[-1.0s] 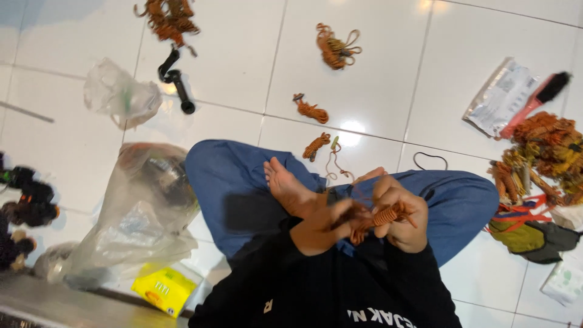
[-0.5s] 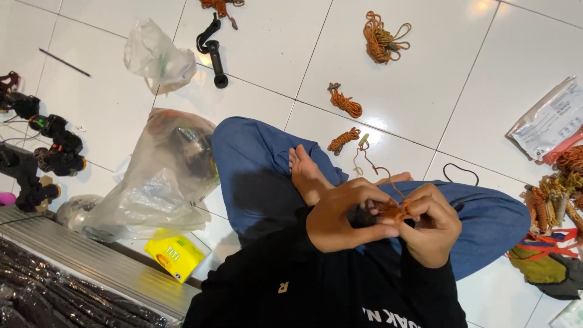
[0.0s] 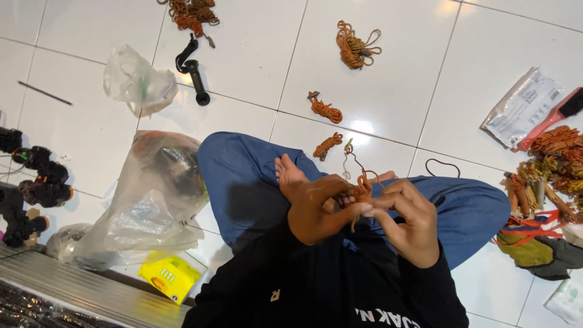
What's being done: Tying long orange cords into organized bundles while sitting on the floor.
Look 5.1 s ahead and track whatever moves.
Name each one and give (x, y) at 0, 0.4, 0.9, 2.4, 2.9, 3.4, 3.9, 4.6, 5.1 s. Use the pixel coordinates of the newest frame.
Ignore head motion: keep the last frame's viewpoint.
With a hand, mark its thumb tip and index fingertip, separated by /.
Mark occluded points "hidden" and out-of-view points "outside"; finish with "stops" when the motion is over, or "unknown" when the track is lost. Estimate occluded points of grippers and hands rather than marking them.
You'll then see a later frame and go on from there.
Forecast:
orange cord bundle with green tensioner: (363, 194) (365, 190) (369, 218) (381, 161) (382, 168) (382, 166) (387, 172) (372, 179) (366, 188)
left hand: (368, 205)/(359, 197) (373, 197)/(359, 202) (374, 219)/(365, 216) (374, 169)/(371, 181) (368, 174)/(367, 199) (367, 176)/(374, 195) (376, 184)/(379, 175) (377, 169)/(378, 173) (369, 163)/(371, 171)
right hand: (367, 204)/(366, 204) (370, 207)/(369, 210) (375, 214)/(375, 222) (373, 171)/(369, 164) (374, 176)/(373, 175) (381, 175)/(366, 170) (390, 175)/(386, 180) (376, 178)/(361, 188) (376, 182)/(368, 207)

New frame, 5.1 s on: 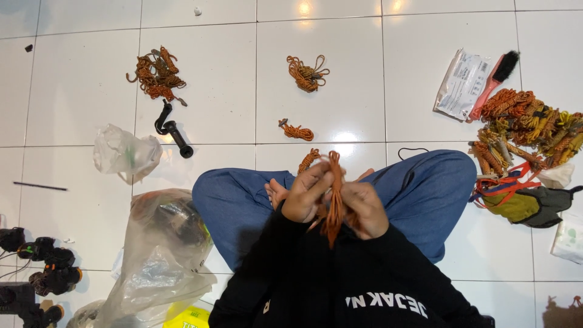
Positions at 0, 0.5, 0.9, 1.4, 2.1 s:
orange cord bundle with green tensioner: (335, 193) (342, 169) (339, 165) (341, 184) (345, 181)
left hand: (332, 170)/(336, 177) (331, 175)/(339, 158) (337, 178)/(338, 180) (329, 190)/(329, 213) (334, 190)/(341, 201)
right hand: (341, 185)/(341, 211) (337, 177)/(331, 178) (338, 179)/(334, 173) (339, 194)/(330, 188) (338, 188)/(339, 188)

